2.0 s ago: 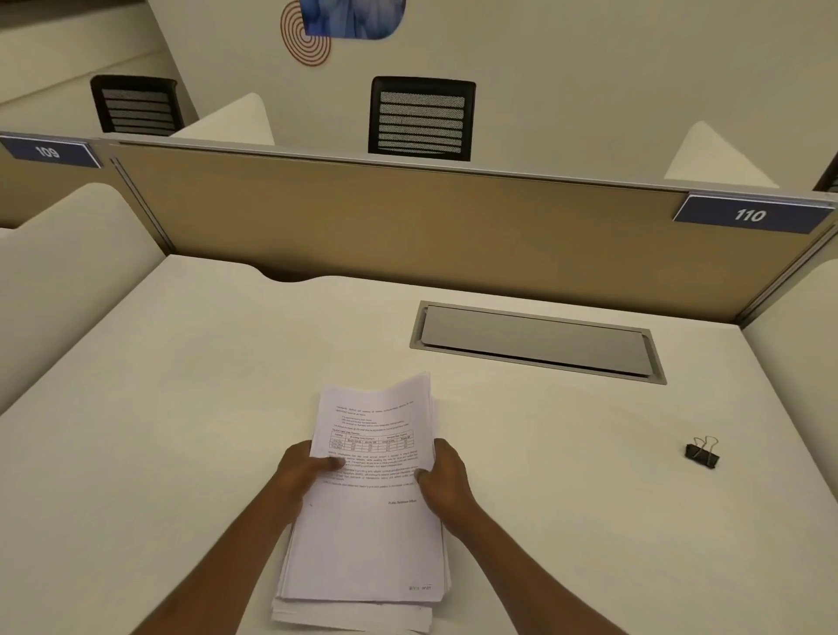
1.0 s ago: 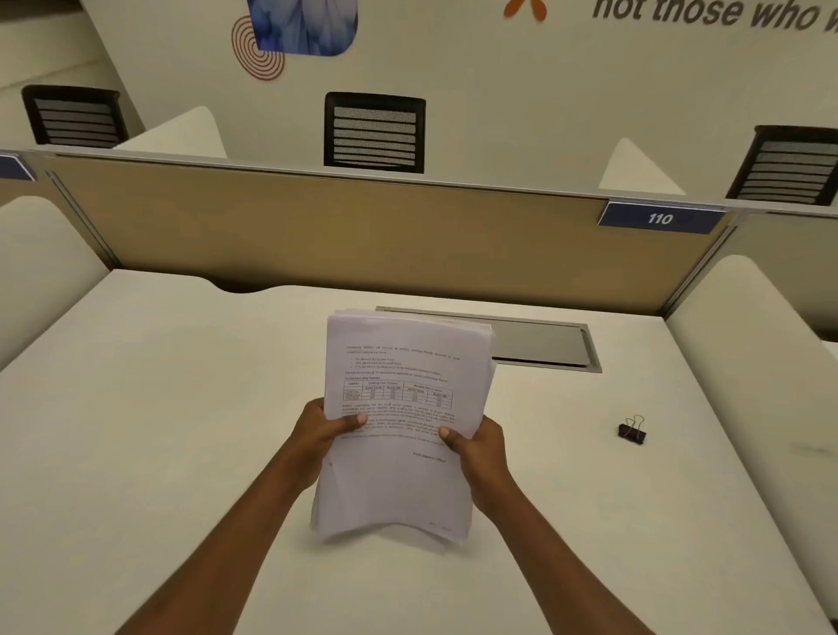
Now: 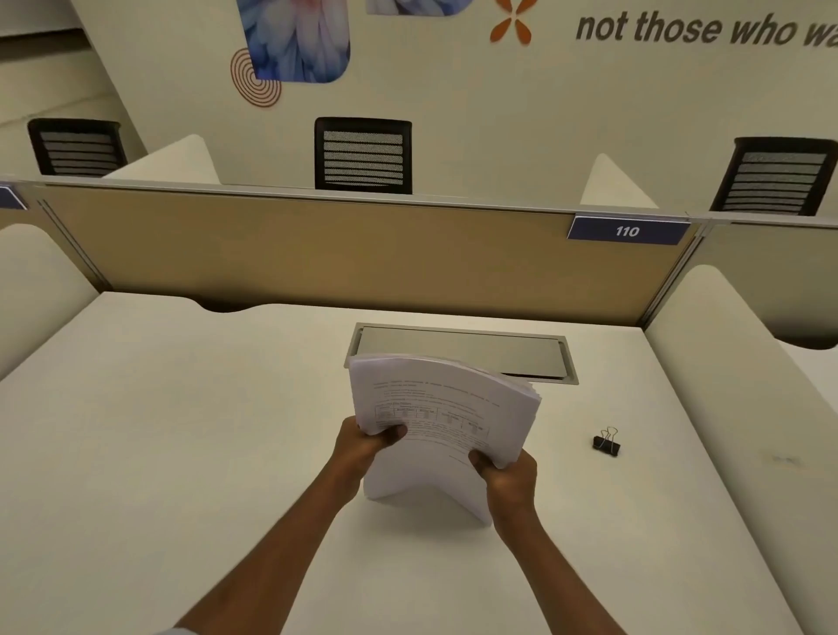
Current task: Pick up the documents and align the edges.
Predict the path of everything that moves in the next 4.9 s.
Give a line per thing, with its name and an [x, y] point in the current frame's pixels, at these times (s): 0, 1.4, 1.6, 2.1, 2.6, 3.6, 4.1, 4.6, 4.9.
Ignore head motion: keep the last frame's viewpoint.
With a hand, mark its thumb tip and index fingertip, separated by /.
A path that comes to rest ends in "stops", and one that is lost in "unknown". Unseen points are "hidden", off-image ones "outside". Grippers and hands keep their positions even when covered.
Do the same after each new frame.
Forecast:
left hand: [410, 430]/[403, 407] [370, 341]/[380, 375] [377, 365]/[390, 367] [405, 401]/[403, 382] [411, 410]/[407, 386] [406, 412]/[395, 390] [409, 438]/[403, 418] [408, 438]/[402, 422] [369, 383]/[337, 338]
right hand: [468, 456]/[477, 436] [469, 463]/[478, 438] [469, 462]/[479, 437] [526, 379]/[505, 380] [523, 385]/[506, 379] [477, 441]/[480, 439] [475, 456]/[478, 450] [480, 458]/[479, 449] [494, 448]/[490, 445]

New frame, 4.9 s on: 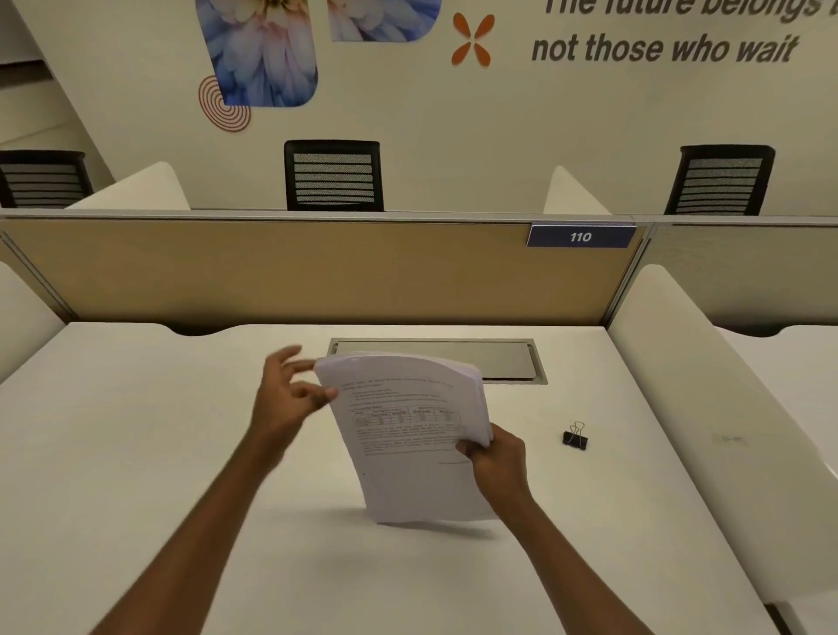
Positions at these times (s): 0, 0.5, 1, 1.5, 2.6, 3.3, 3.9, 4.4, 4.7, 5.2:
stack of printed white documents: [416, 439] [420, 446] [421, 431] [419, 413] [423, 432] [423, 433] [424, 437] [421, 442] [425, 434] [441, 364]
left hand: [339, 393]/[306, 352] [376, 413]/[377, 335] [372, 406]/[376, 393] [348, 399]/[352, 381] [366, 446]/[361, 429] [366, 448]/[360, 432] [365, 447]/[359, 430] [362, 453]/[359, 436] [363, 432]/[360, 425] [344, 329]/[334, 325]
right hand: [464, 449]/[459, 445] [466, 417]/[461, 419] [469, 408]/[480, 395] [493, 416]/[490, 391] [476, 459]/[487, 456] [476, 474]/[486, 469] [480, 486]/[489, 484] [481, 489]/[492, 494] [479, 488]/[488, 487] [461, 458]/[468, 438]

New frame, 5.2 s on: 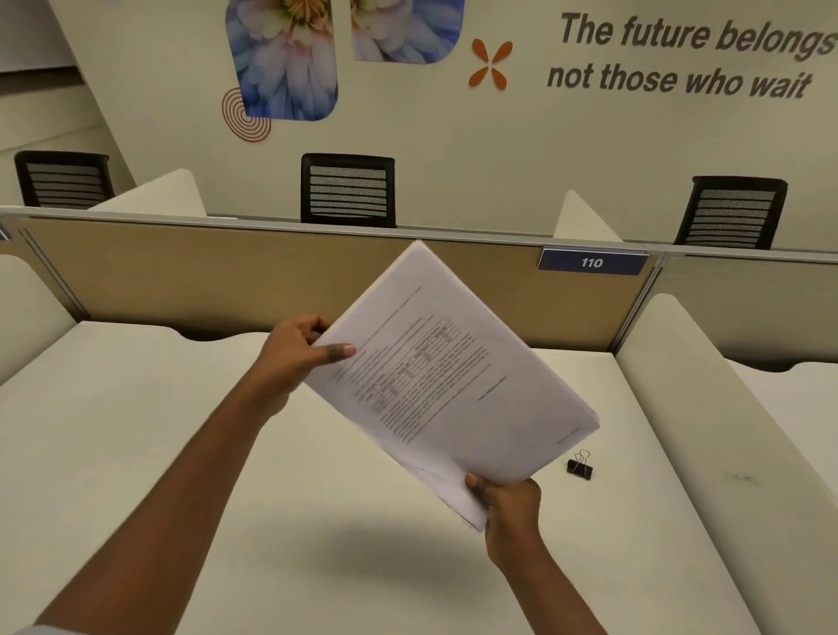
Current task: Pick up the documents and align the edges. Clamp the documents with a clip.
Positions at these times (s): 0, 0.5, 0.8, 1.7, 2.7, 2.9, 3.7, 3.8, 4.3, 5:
stack of printed white documents: [448, 386] [443, 347] [461, 365] [441, 404] [439, 449] [440, 456] [453, 468] stops
left hand: [354, 347]/[344, 342] [384, 347]/[371, 309] [409, 348]/[396, 325] [393, 370]/[390, 342] [418, 435]/[409, 417] [414, 439]/[412, 425] [424, 428]/[420, 421] [425, 429]/[422, 423] [420, 434]/[419, 428] [419, 434]/[418, 429]
right hand: [463, 484]/[471, 463] [434, 461]/[447, 441] [429, 480]/[450, 452] [540, 400]/[517, 382] [471, 450]/[482, 448] [472, 457]/[482, 452] [485, 449]/[498, 438] [487, 450]/[498, 441] [559, 451]/[573, 436] [575, 457]/[578, 464]

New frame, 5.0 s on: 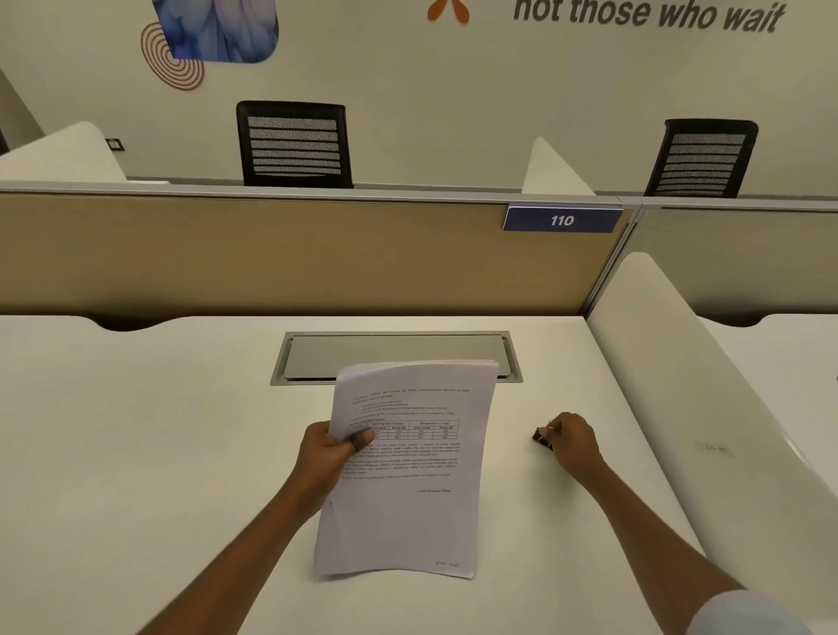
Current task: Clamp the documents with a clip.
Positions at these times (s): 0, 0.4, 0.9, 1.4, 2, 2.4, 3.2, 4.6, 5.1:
stack of printed white documents: [406, 466] [403, 471] [400, 482] [400, 494] [397, 503] [394, 512] [396, 510] [389, 519] [388, 522]
black binder clip: [542, 437] [507, 363] [397, 375] [371, 407] [366, 439] [363, 462] [353, 493] [340, 475] [335, 477]
left hand: [371, 430]/[370, 424] [371, 436]/[371, 430] [369, 445]/[372, 433] [366, 462]/[369, 457] [366, 475]/[376, 475] [363, 477]/[373, 473] [368, 480]/[367, 501] [357, 474]/[359, 476] [358, 482]/[361, 475]
right hand: [547, 433]/[550, 441] [513, 369]/[519, 344] [408, 387]/[399, 334] [405, 401]/[384, 370] [421, 402]/[385, 399] [408, 412]/[380, 420] [397, 444]/[375, 444] [368, 454]/[380, 441] [367, 451]/[376, 440]

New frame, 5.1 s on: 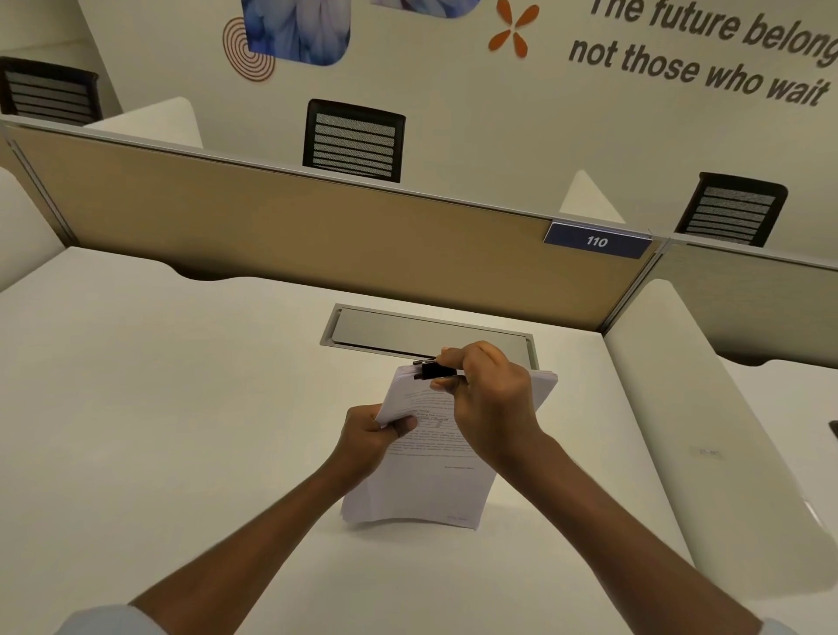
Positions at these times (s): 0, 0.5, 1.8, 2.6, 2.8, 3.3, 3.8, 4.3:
stack of printed white documents: [432, 448] [433, 447] [434, 441] [443, 431] [461, 435] [539, 447] [585, 463] [590, 471]
black binder clip: [433, 371] [432, 375] [429, 368] [416, 341] [435, 333] [502, 352] [546, 378] [547, 386]
left hand: [409, 415]/[417, 407] [411, 417]/[419, 408] [407, 412]/[417, 410] [416, 403]/[412, 394] [435, 401]/[427, 394] [493, 406]/[491, 395] [537, 426]/[532, 422] [543, 436]/[526, 427]
right hand: [438, 375]/[449, 365] [438, 382]/[446, 366] [462, 361]/[510, 308] [473, 436]/[480, 412] [494, 437]/[499, 414] [569, 439]/[574, 423] [612, 456]/[617, 446] [607, 460]/[627, 456]

